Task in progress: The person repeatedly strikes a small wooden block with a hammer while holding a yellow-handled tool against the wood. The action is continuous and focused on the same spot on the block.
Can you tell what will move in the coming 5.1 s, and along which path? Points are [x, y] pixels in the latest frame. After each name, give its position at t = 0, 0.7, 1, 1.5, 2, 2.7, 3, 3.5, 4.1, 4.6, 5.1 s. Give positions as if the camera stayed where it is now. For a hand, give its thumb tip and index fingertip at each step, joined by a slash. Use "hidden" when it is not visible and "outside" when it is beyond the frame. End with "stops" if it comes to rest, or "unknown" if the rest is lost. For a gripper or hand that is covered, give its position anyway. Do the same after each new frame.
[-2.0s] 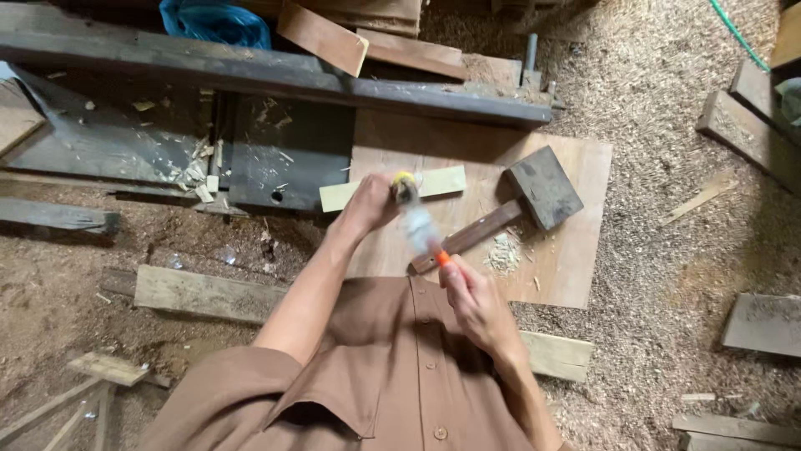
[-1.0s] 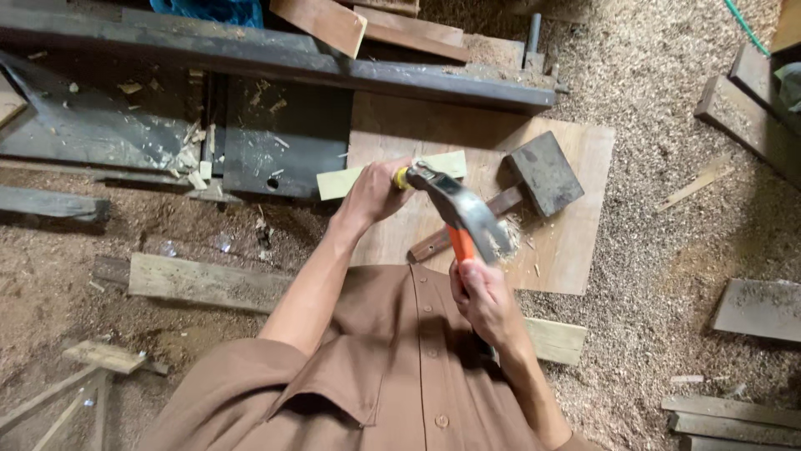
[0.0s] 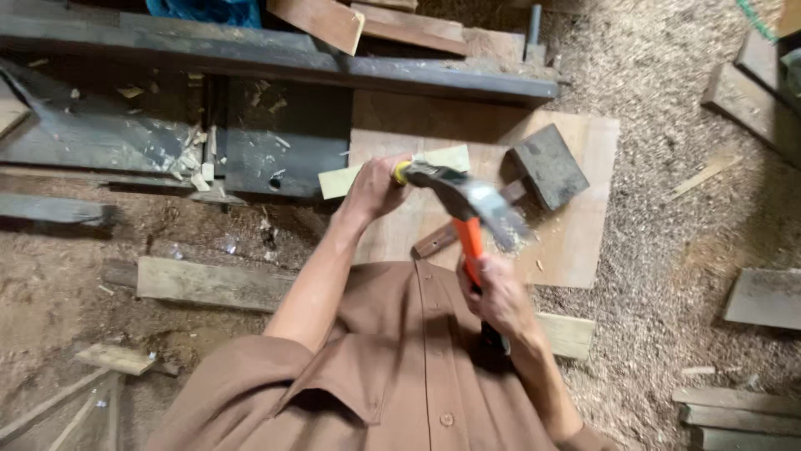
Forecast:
claw hammer with orange handle: [468, 228] [447, 226] [426, 227] [480, 214] [446, 232] [440, 226] [454, 223] [432, 227] [421, 229] [460, 213] [475, 220]
yellow-handled chisel: [402, 172] [390, 174] [403, 166] [346, 145] [375, 172] [379, 168] [370, 173] [369, 177] [388, 174] [378, 165] [389, 153]
left hand: [407, 173]/[413, 165] [399, 176]/[398, 175] [403, 180]/[399, 176] [373, 142]/[375, 152] [389, 175]/[387, 173] [389, 170]/[388, 167] [387, 171]/[386, 175] [383, 178]/[389, 173] [396, 178]/[388, 186] [393, 173]/[394, 160] [403, 164]/[395, 165]
right hand: [490, 246]/[463, 273] [458, 251]/[459, 280] [446, 252]/[448, 267] [493, 242]/[472, 270] [455, 253]/[440, 277] [456, 253]/[450, 283] [468, 249]/[457, 278] [444, 250]/[435, 274] [440, 259]/[436, 277] [479, 243]/[464, 274] [499, 255]/[478, 285]

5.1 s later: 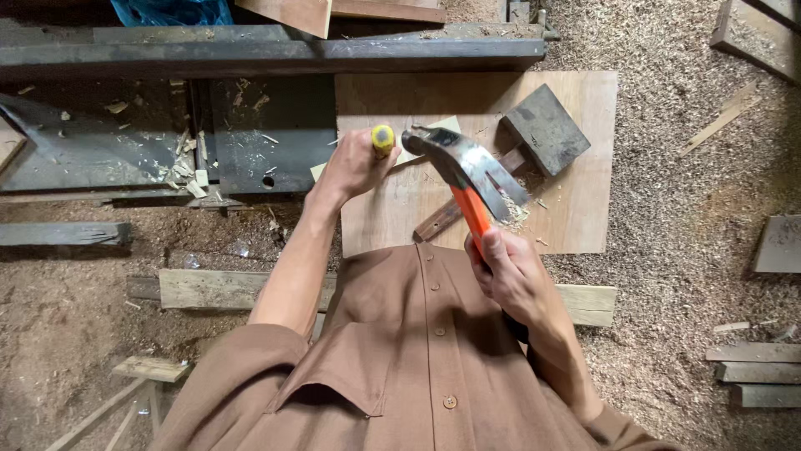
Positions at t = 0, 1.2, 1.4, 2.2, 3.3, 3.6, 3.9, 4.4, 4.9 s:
claw hammer with orange handle: [469, 200] [456, 208] [426, 202] [417, 201] [445, 215] [428, 211] [416, 199] [430, 210] [412, 226]
left hand: [398, 150]/[389, 152] [400, 156]/[389, 157] [390, 152]/[395, 159] [395, 156]/[393, 158] [385, 162]/[398, 156] [390, 140]/[402, 147] [399, 144]/[394, 149] [391, 154]/[397, 145] [400, 149]/[394, 150]
right hand: [495, 235]/[480, 268] [463, 234]/[459, 262] [442, 230]/[444, 244] [443, 221]/[443, 243] [452, 233]/[434, 223] [446, 235]/[456, 259] [437, 222]/[435, 235] [454, 234]/[457, 258] [436, 242]/[438, 251]

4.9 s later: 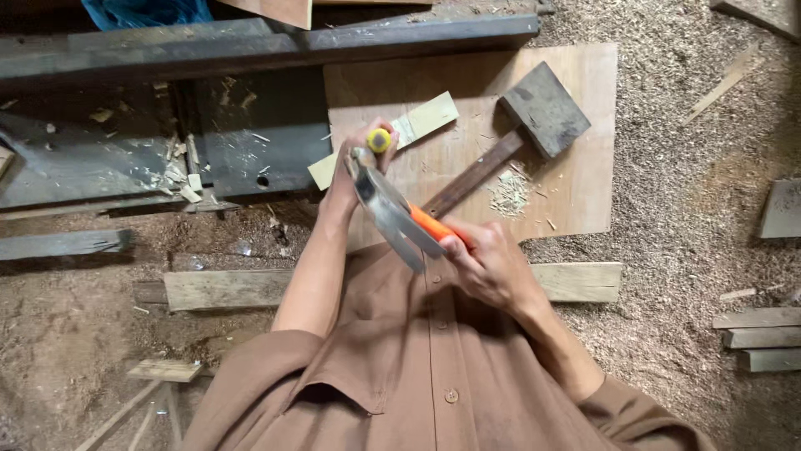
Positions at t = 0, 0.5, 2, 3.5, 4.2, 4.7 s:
claw hammer with orange handle: [414, 218] [446, 218] [459, 194] [443, 195] [453, 190] [424, 222]
right hand: [439, 234]/[443, 241] [453, 228]/[462, 250] [466, 222]/[466, 251] [456, 216]/[454, 236] [481, 227]/[455, 228] [448, 228]/[456, 241]

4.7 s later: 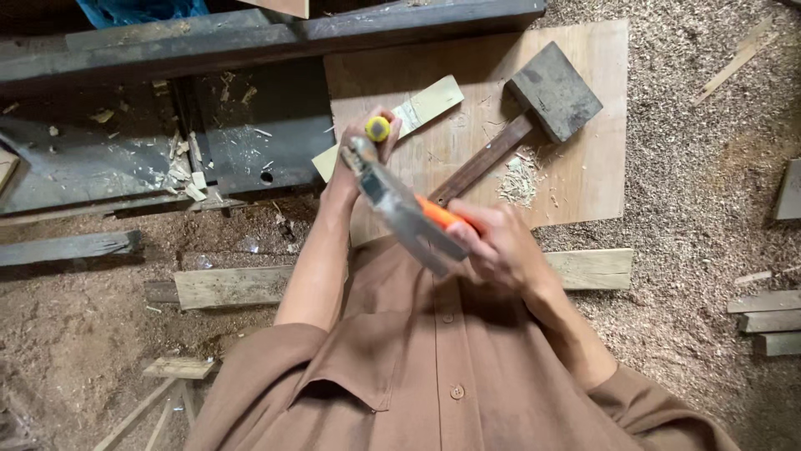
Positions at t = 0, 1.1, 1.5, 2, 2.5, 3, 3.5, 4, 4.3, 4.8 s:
claw hammer with orange handle: [422, 214] [432, 188] [443, 177] [430, 202] [448, 202] [457, 208] [463, 194] [452, 197] [470, 185] [472, 179]
yellow-handled chisel: [378, 129] [373, 130] [371, 130] [385, 131] [385, 129] [384, 127] [383, 126] [377, 127] [420, 162] [398, 139]
left hand: [398, 123]/[394, 131] [393, 130]/[393, 130] [390, 131]/[393, 123] [398, 126]/[390, 128] [398, 125]/[390, 135] [402, 118]/[394, 131] [392, 131]/[399, 131] [378, 121]/[398, 136] [413, 154]/[413, 150] [406, 134]/[401, 132]
right hand: [446, 220]/[455, 233] [440, 215]/[436, 212] [450, 210]/[450, 213] [451, 231]/[442, 206] [484, 238]/[466, 235] [454, 235]/[453, 228] [442, 214]/[447, 204] [472, 230]/[465, 229] [474, 215]/[490, 229] [494, 214]/[495, 222]

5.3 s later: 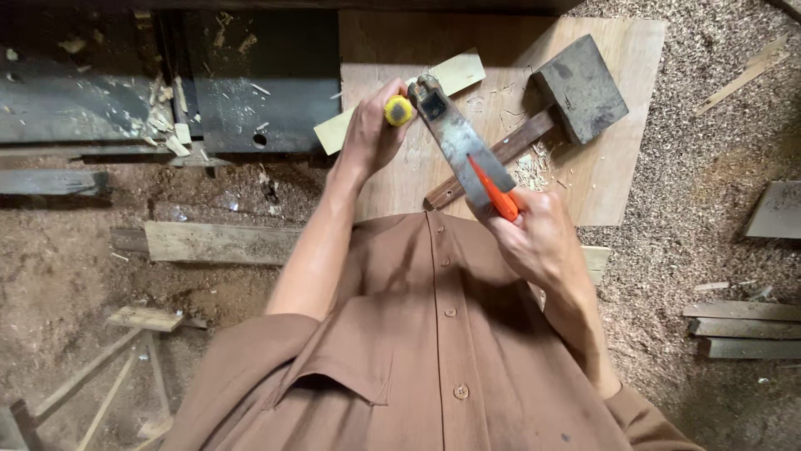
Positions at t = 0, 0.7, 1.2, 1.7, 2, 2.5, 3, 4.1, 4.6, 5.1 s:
claw hammer with orange handle: [479, 170] [481, 174] [445, 160] [448, 164] [447, 161] [448, 162] [448, 184] [450, 163] [459, 173] [462, 188]
left hand: [414, 107]/[407, 105] [414, 108]/[416, 98] [400, 113]/[409, 107] [404, 109]/[400, 80] [402, 112]/[406, 111] [402, 110]/[408, 103] [410, 104]/[406, 105] [410, 102]/[408, 108] [405, 113]/[411, 107] [418, 104]/[408, 113]
right hand: [483, 203]/[501, 220] [492, 193]/[474, 211] [482, 198]/[480, 218] [477, 197]/[481, 225] [480, 196]/[479, 227] [472, 195]/[476, 218] [474, 202]/[469, 216] [469, 196]/[471, 229] [472, 201]/[474, 234] [476, 210]/[479, 234]

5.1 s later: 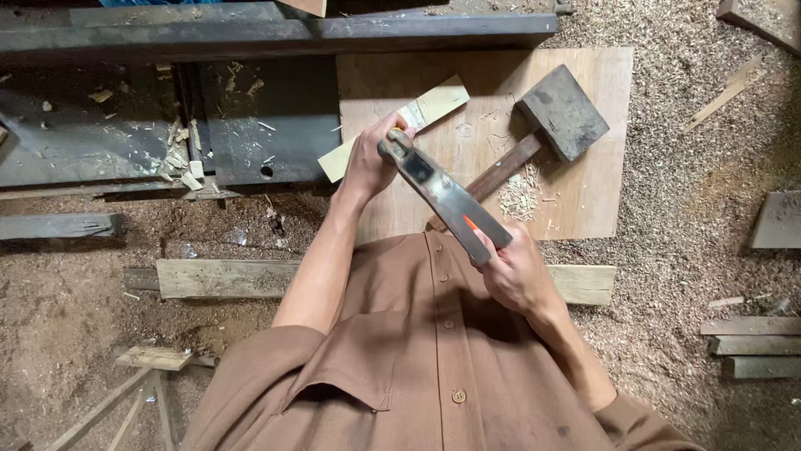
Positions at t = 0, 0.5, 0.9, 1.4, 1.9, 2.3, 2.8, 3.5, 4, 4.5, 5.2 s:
claw hammer with orange handle: [454, 207] [453, 186] [452, 180] [441, 166] [443, 177] [466, 192] [476, 213] [481, 192] [500, 177] [486, 202] [471, 198]
yellow-handled chisel: hidden hidden [382, 136] [384, 131] [399, 123] [412, 116] [441, 137] [434, 131] [423, 123] [428, 124] [431, 135]
left hand: [412, 131]/[403, 140] [398, 134]/[399, 106] [395, 135]/[402, 122] [406, 134]/[404, 130] [405, 137]/[406, 126] [419, 131]/[412, 130] [435, 147]/[430, 135] [433, 139]/[433, 130] [427, 134]/[429, 119] [427, 138]/[425, 124] [435, 147]/[429, 132]
right hand: [468, 227]/[473, 250] [466, 206]/[466, 238] [467, 207]/[448, 212] [462, 197]/[468, 229] [459, 211]/[456, 232] [474, 213]/[464, 255] [473, 252]/[456, 271] [493, 219]/[483, 253] [514, 210]/[502, 244] [492, 238]/[472, 267] [478, 237]/[464, 264]

